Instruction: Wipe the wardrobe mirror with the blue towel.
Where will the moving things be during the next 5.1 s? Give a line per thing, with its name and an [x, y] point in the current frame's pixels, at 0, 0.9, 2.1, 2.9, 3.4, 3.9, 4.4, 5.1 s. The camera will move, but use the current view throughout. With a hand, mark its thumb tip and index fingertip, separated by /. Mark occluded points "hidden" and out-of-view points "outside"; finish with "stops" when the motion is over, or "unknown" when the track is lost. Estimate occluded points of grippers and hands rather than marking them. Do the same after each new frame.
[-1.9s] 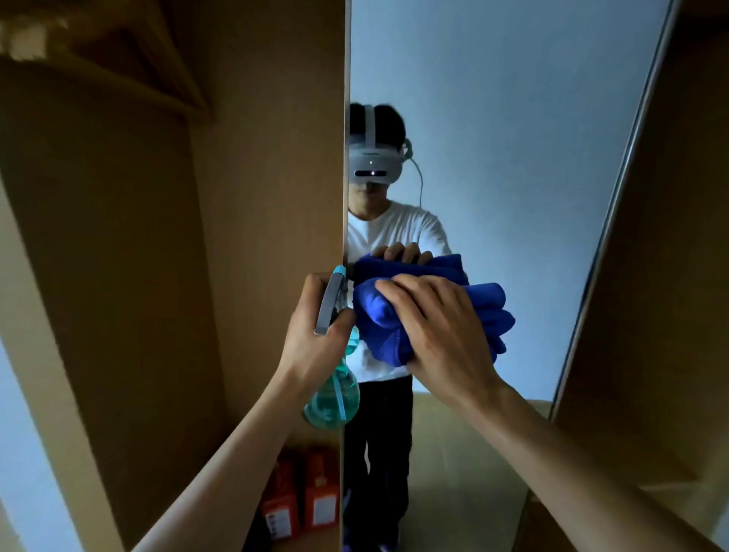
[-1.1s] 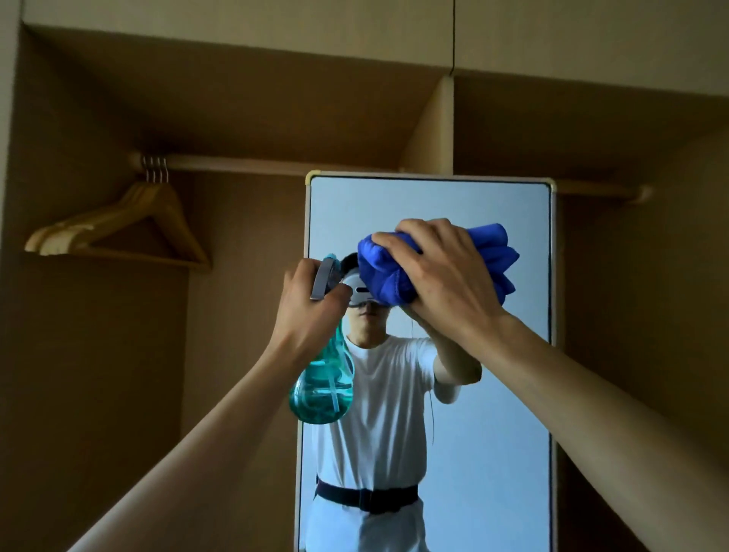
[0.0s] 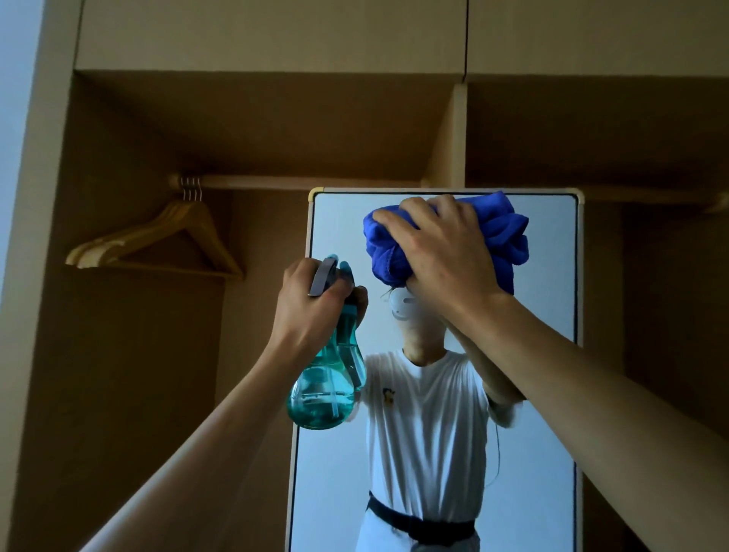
blue towel: [447, 239] [439, 367] outside outside outside outside outside outside
green spray bottle: [325, 359] [308, 485] outside outside outside outside outside outside
left hand: [344, 281]/[335, 276] [333, 410]/[330, 403] outside outside outside outside outside outside
right hand: [417, 257]/[390, 214] [410, 370]/[385, 333] outside outside outside outside outside outside

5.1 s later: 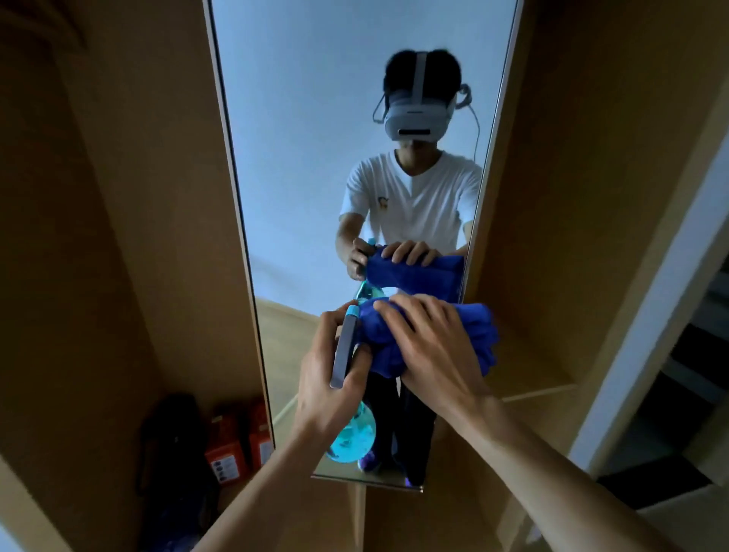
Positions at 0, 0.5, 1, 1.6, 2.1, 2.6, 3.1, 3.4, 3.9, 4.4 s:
blue towel: [428, 336] [474, 166] [481, 134] [481, 72] outside outside outside [469, 12] [457, 89] [441, 175]
green spray bottle: [349, 398] [379, 276] [394, 226] [402, 171] [395, 75] [396, 45] [396, 91] [394, 141] [394, 203] [391, 270]
left hand: [364, 351]/[365, 324] [396, 206]/[399, 164] [422, 143]/[417, 106] [424, 83]/[427, 57] outside outside outside [410, 52]/[411, 7] [405, 131]/[394, 81] [393, 218]/[384, 166]
right hand: [404, 349]/[388, 306] [456, 173]/[419, 121] [460, 148]/[431, 92] [454, 94]/[431, 23] outside outside outside [419, 51]/outside [422, 118]/[412, 49] [411, 199]/[401, 142]

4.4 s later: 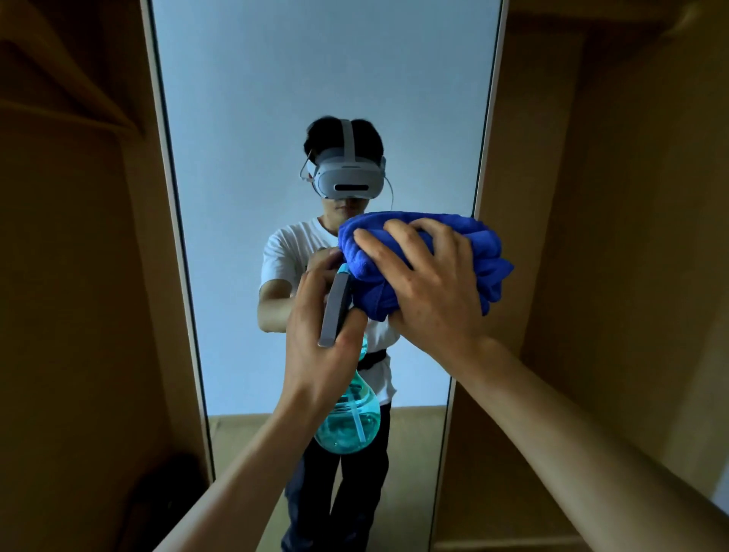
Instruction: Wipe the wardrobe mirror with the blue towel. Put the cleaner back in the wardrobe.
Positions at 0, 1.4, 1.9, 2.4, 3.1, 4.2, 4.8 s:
blue towel: [424, 264] [399, 529] outside outside outside outside [603, 551]
green spray bottle: [345, 379] outside outside outside outside outside outside
left hand: [353, 315]/[349, 256] outside/[342, 534] outside outside outside [414, 531]/[406, 517] [568, 499]/[542, 479]
right hand: [392, 288]/[374, 229] [369, 540]/[356, 499] outside outside outside/[372, 544] outside/[449, 507] [576, 515]/[582, 486]

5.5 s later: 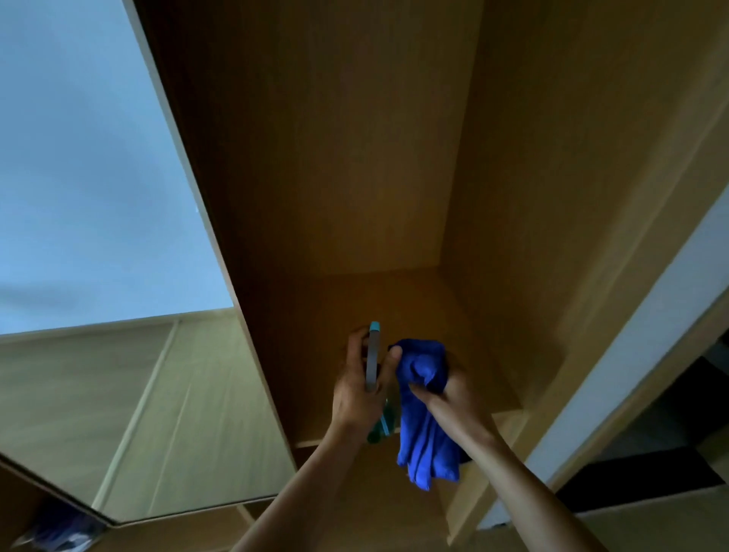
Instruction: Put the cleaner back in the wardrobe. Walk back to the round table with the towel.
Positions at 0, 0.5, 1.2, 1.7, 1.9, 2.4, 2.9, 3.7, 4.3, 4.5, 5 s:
blue towel: [426, 407] [407, 389] [413, 389] [446, 456] [477, 486] outside outside hidden hidden hidden hidden
green spray bottle: [379, 395] [373, 372] [368, 364] [372, 369] [372, 369] [372, 369] [372, 369] hidden hidden hidden hidden
left hand: [397, 348]/[377, 331] [388, 335]/[369, 318] [377, 359]/[347, 334] [437, 408]/[425, 397] [471, 427]/[464, 428] [569, 509]/[557, 495] outside unknown
right hand: [408, 380]/[417, 359] [395, 365]/[406, 345] [402, 367]/[412, 356] [440, 401]/[440, 402] [472, 420]/[468, 415] [581, 512]/[577, 511] outside unknown

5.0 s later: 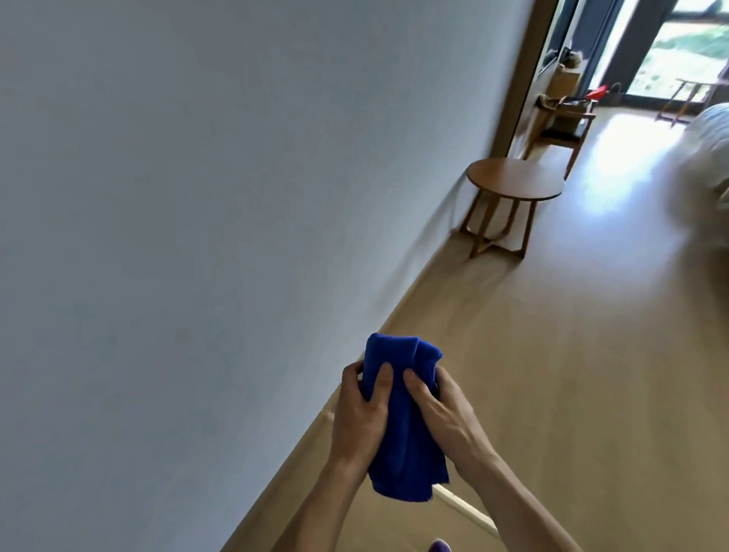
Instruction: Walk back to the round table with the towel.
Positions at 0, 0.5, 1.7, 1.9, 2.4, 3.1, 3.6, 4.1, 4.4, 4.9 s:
blue towel: [404, 417] [527, 321] [595, 217] [610, 205] [637, 187] [613, 157] [615, 142] [607, 133] [592, 132] [569, 131]
left hand: [392, 361]/[384, 360] [518, 286]/[507, 288] [593, 194]/[585, 199] [608, 183]/[599, 190] [635, 166]/[625, 173] [609, 144]/[600, 150] [609, 129]/[601, 136] [597, 125]/[591, 130] [580, 125]/[575, 130] [558, 126]/[552, 131]
right hand: [412, 369]/[407, 375] [533, 284]/[523, 292] [604, 199]/[598, 205] [617, 188]/[613, 193] [642, 170]/[637, 176] [617, 143]/[614, 148] [616, 128]/[614, 134] [605, 123]/[606, 127] [588, 123]/[590, 125] [563, 124]/[563, 126]

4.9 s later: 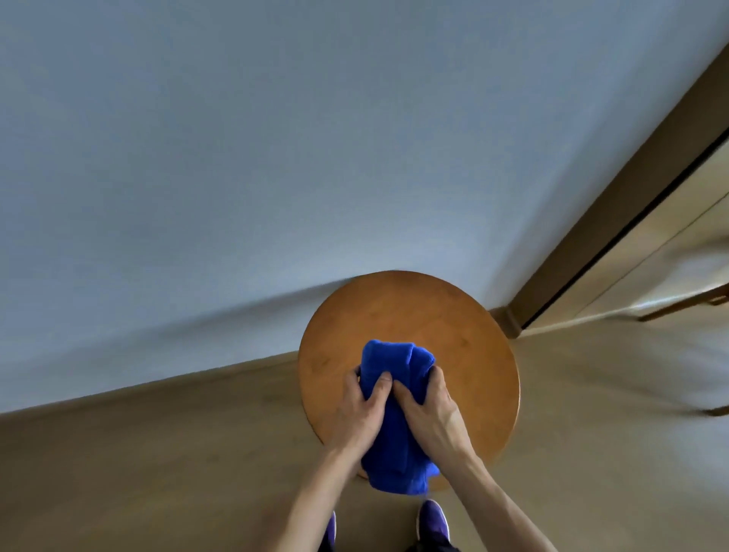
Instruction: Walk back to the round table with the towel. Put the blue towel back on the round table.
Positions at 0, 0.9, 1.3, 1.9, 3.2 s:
blue towel: [398, 415] [434, 409] [423, 407] [416, 388] [421, 387]
left hand: [386, 369]/[375, 366] [406, 379]/[409, 386] [406, 379]/[411, 385] [393, 379]/[372, 367] [425, 392]/[387, 370]
right hand: [397, 378]/[410, 381] [428, 382]/[429, 376] [421, 384]/[420, 381] [432, 367]/[438, 349] [432, 382]/[435, 358]

